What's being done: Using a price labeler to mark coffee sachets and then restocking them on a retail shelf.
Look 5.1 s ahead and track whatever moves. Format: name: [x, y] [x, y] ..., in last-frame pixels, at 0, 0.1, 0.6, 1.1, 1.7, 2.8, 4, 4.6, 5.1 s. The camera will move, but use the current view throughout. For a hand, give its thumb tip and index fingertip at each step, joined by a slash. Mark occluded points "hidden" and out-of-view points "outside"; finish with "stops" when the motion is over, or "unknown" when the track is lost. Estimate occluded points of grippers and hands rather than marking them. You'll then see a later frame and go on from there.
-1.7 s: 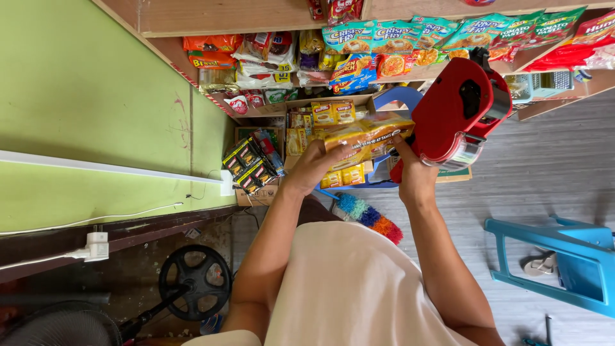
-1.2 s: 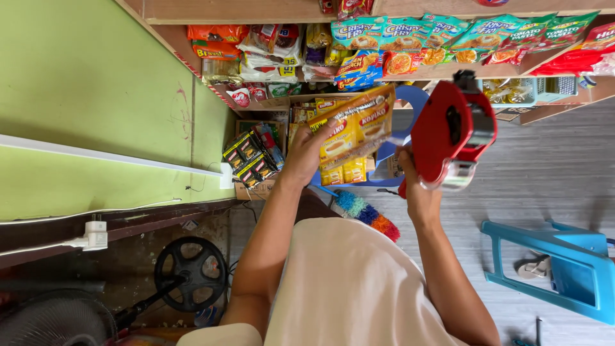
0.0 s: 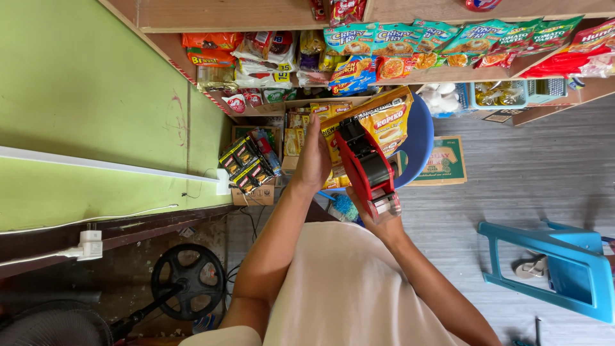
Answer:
yellow Kopiko coffee sachet strip: [370, 125] [370, 125] [370, 125] [354, 116] [347, 126] [349, 136] [348, 125] [337, 102] [342, 99]
red price labeler: [366, 165] [366, 165] [367, 165] [367, 170] [424, 145] [413, 149] [411, 142] [353, 166] [354, 160]
left hand: [313, 117]/[337, 105] [314, 118]/[336, 107] [312, 117]/[342, 108] [297, 111]/[338, 104] [321, 136]/[331, 124] [328, 153]/[335, 128] [340, 144]/[338, 117] [313, 112]/[327, 100] [321, 114]/[334, 102]
right hand: [347, 191]/[354, 183] [349, 188]/[356, 182] [347, 191]/[355, 178] [348, 197]/[356, 188] [381, 173]/[388, 170] [375, 168]/[389, 149] [377, 166]/[389, 152] [342, 199]/[348, 187] [339, 188]/[345, 172]

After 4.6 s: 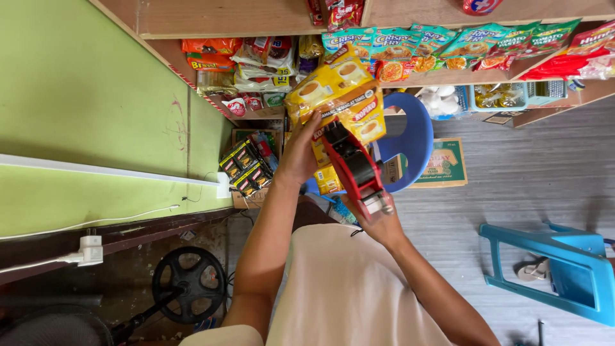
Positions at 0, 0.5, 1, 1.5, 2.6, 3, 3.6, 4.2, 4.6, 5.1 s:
yellow Kopiko coffee sachet strip: [338, 104] [343, 102] [345, 103] [347, 103] [347, 103] [343, 103] [308, 124] [316, 148] stops
red price labeler: [355, 167] [350, 162] [351, 159] [350, 160] [352, 160] [355, 167] [399, 137] [365, 112] [355, 115] [355, 116]
left hand: [314, 114]/[328, 103] [322, 117]/[335, 104] [321, 114]/[338, 103] [323, 117]/[340, 109] [321, 115]/[342, 110] [317, 115]/[331, 103] [276, 126]/[278, 113] [290, 162]/[295, 156] [289, 159]/[297, 154] [284, 156]/[295, 152]
right hand: [343, 201]/[349, 189] [340, 189]/[347, 174] [341, 185]/[347, 171] [340, 184]/[347, 173] [341, 187]/[348, 174] [342, 193]/[350, 177] [380, 166]/[385, 163] [357, 141]/[368, 144] [354, 145]/[367, 140] [364, 140]/[374, 136]

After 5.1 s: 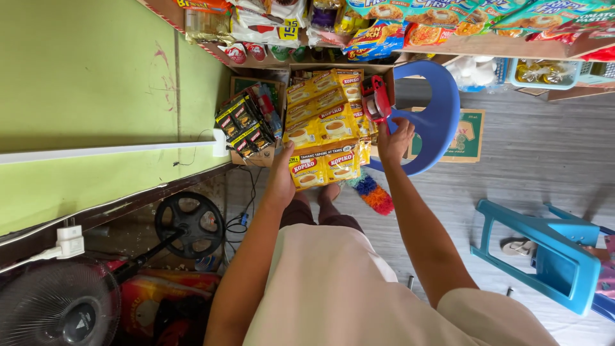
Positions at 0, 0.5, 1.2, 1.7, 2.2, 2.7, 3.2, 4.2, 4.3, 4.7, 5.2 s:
yellow Kopiko coffee sachet strip: [324, 136] [319, 142] [325, 126] [314, 120] [304, 118] [291, 120] [270, 118] [272, 131] [272, 128] [279, 108] [265, 45]
left hand: [288, 143]/[302, 137] [296, 157]/[302, 151] [308, 165]/[311, 158] [293, 125]/[293, 131] [278, 100]/[276, 84] [264, 94]/[262, 73] [236, 75]/[252, 62] [241, 93]/[254, 85] [241, 124]/[253, 79] [250, 103]/[254, 76] [199, 56]/[199, 28]
right hand: [383, 123]/[395, 120] [349, 150]/[363, 141] [362, 132]/[347, 132] [328, 115]/[327, 107] [319, 108]/[344, 80] [326, 108]/[334, 94] [314, 100]/[320, 83] [320, 104]/[325, 104] [330, 98]/[335, 93] [330, 111]/[345, 73] [290, 149]/[298, 130]

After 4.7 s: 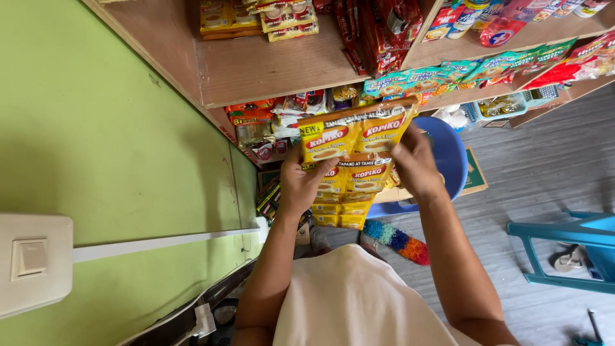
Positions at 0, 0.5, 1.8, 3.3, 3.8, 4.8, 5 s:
yellow Kopiko coffee sachet strip: [352, 157] [319, 122] [331, 147] [335, 153] [339, 154] [303, 127] [301, 130]
left hand: [336, 159]/[329, 142] [306, 136]/[297, 121] [316, 153]/[307, 132] [318, 150]/[301, 125] [320, 149]/[309, 123] [277, 130]/[278, 114] [272, 124]/[271, 110]
right hand: [389, 145]/[385, 119] [346, 196]/[344, 181] [353, 201]/[353, 178] [356, 132]/[350, 123] [376, 114]/[360, 98] [364, 192]/[353, 172] [355, 211]/[346, 184]

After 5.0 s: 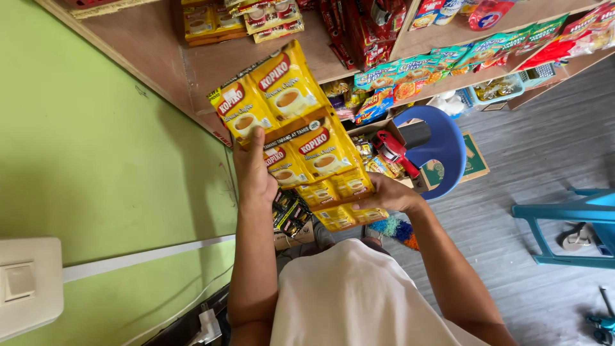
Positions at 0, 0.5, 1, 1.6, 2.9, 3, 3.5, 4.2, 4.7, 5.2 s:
yellow Kopiko coffee sachet strip: [291, 133] [291, 149] [304, 158] [306, 164] [327, 161] [331, 159] [328, 166] [332, 177] [345, 175] [360, 175]
left hand: [260, 130]/[259, 116] [250, 149]/[263, 129] [277, 159]/[281, 132] [268, 162]/[284, 138] [303, 166]/[306, 143] [306, 162]/[304, 144] [302, 169]/[285, 143] [307, 176]/[295, 150] [336, 190]/[311, 158] [351, 191]/[309, 171]
right hand: [353, 209]/[343, 183] [364, 153]/[355, 139] [349, 172]/[329, 149] [351, 134]/[360, 130] [380, 126]/[352, 127] [368, 166]/[353, 130] [353, 174]/[352, 132] [348, 184]/[357, 147] [358, 170]/[363, 140] [370, 160]/[367, 138]

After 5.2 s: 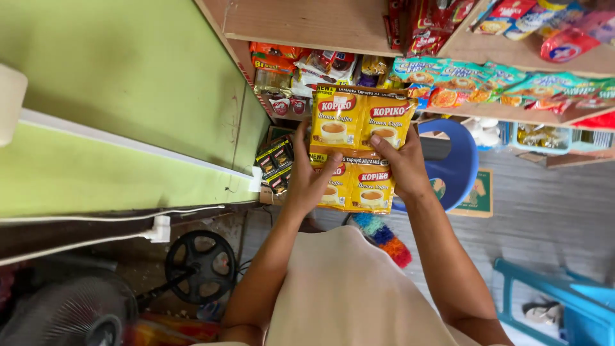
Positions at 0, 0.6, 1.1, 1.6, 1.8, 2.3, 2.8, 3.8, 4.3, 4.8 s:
yellow Kopiko coffee sachet strip: [357, 147] [323, 141] [297, 73] outside outside hidden hidden hidden hidden hidden
left hand: [340, 154]/[314, 119] [314, 152]/[289, 120] [289, 92]/[258, 52] outside outside outside outside outside outside outside
right hand: [373, 138]/[383, 119] [349, 131]/[350, 110] [313, 73]/[323, 46] outside [330, 1]/outside outside [337, 10]/outside stops

